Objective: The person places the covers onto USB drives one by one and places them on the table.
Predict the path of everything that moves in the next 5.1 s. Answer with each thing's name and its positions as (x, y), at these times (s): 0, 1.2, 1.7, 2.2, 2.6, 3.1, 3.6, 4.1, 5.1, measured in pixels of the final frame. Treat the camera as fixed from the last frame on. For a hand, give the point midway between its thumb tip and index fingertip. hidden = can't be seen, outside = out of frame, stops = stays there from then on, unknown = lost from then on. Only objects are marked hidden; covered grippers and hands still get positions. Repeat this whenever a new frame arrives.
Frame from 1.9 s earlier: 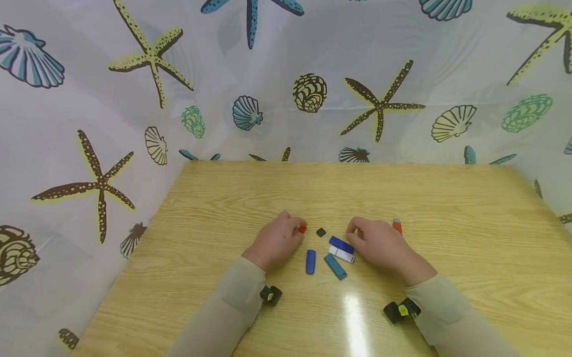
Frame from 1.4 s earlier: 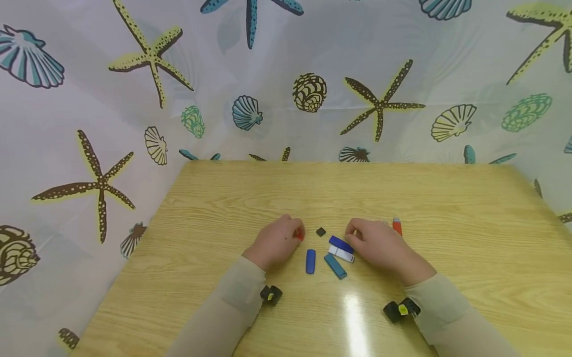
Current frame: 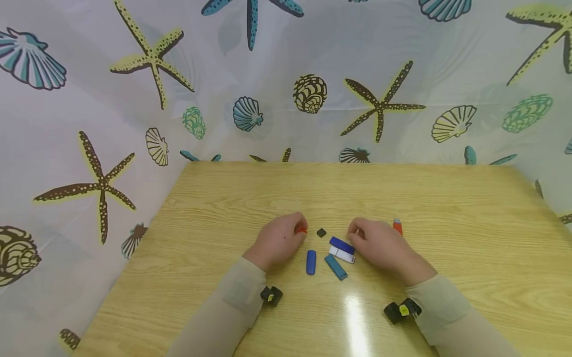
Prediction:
small red USB cap: (303, 231) (304, 227) (305, 226) (306, 226) (309, 228) (310, 228) (310, 229) (312, 229) (323, 237)
red USB drive: (398, 228) hidden hidden hidden hidden hidden hidden (383, 218) (342, 236)
left hand: (306, 229) (307, 225) (308, 225) (308, 226) (310, 227) (309, 228) (310, 228) (313, 229) (322, 236)
right hand: (347, 234) (368, 221) (372, 223) (371, 223) (368, 227) (378, 218) (392, 222) (375, 211) (339, 235)

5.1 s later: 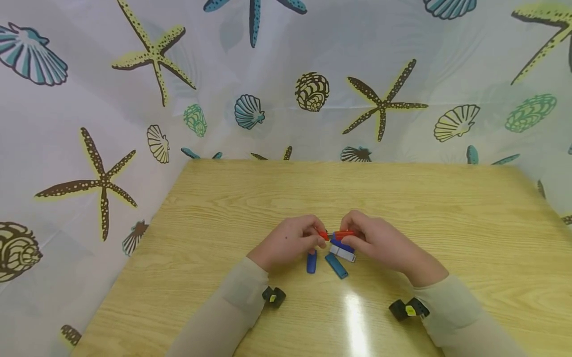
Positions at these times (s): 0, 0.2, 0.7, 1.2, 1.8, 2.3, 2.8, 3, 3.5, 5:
small red USB cap: (324, 236) (326, 237) (329, 239) (334, 242) (355, 272) stops
red USB drive: (343, 235) (342, 236) (342, 237) (345, 239) (344, 264) stops
small black USB cap: (322, 231) (322, 231) (322, 231) (322, 231) (322, 231) (322, 229) (308, 242) (308, 240) (310, 230) (312, 231)
left hand: (323, 235) (327, 238) (328, 240) (320, 227) (320, 230) (325, 236) (311, 240) (312, 239) (315, 227) (318, 231)
right hand: (340, 234) (339, 235) (338, 237) (343, 236) (347, 246) (352, 236) (353, 235) (355, 232) (372, 213) (372, 233)

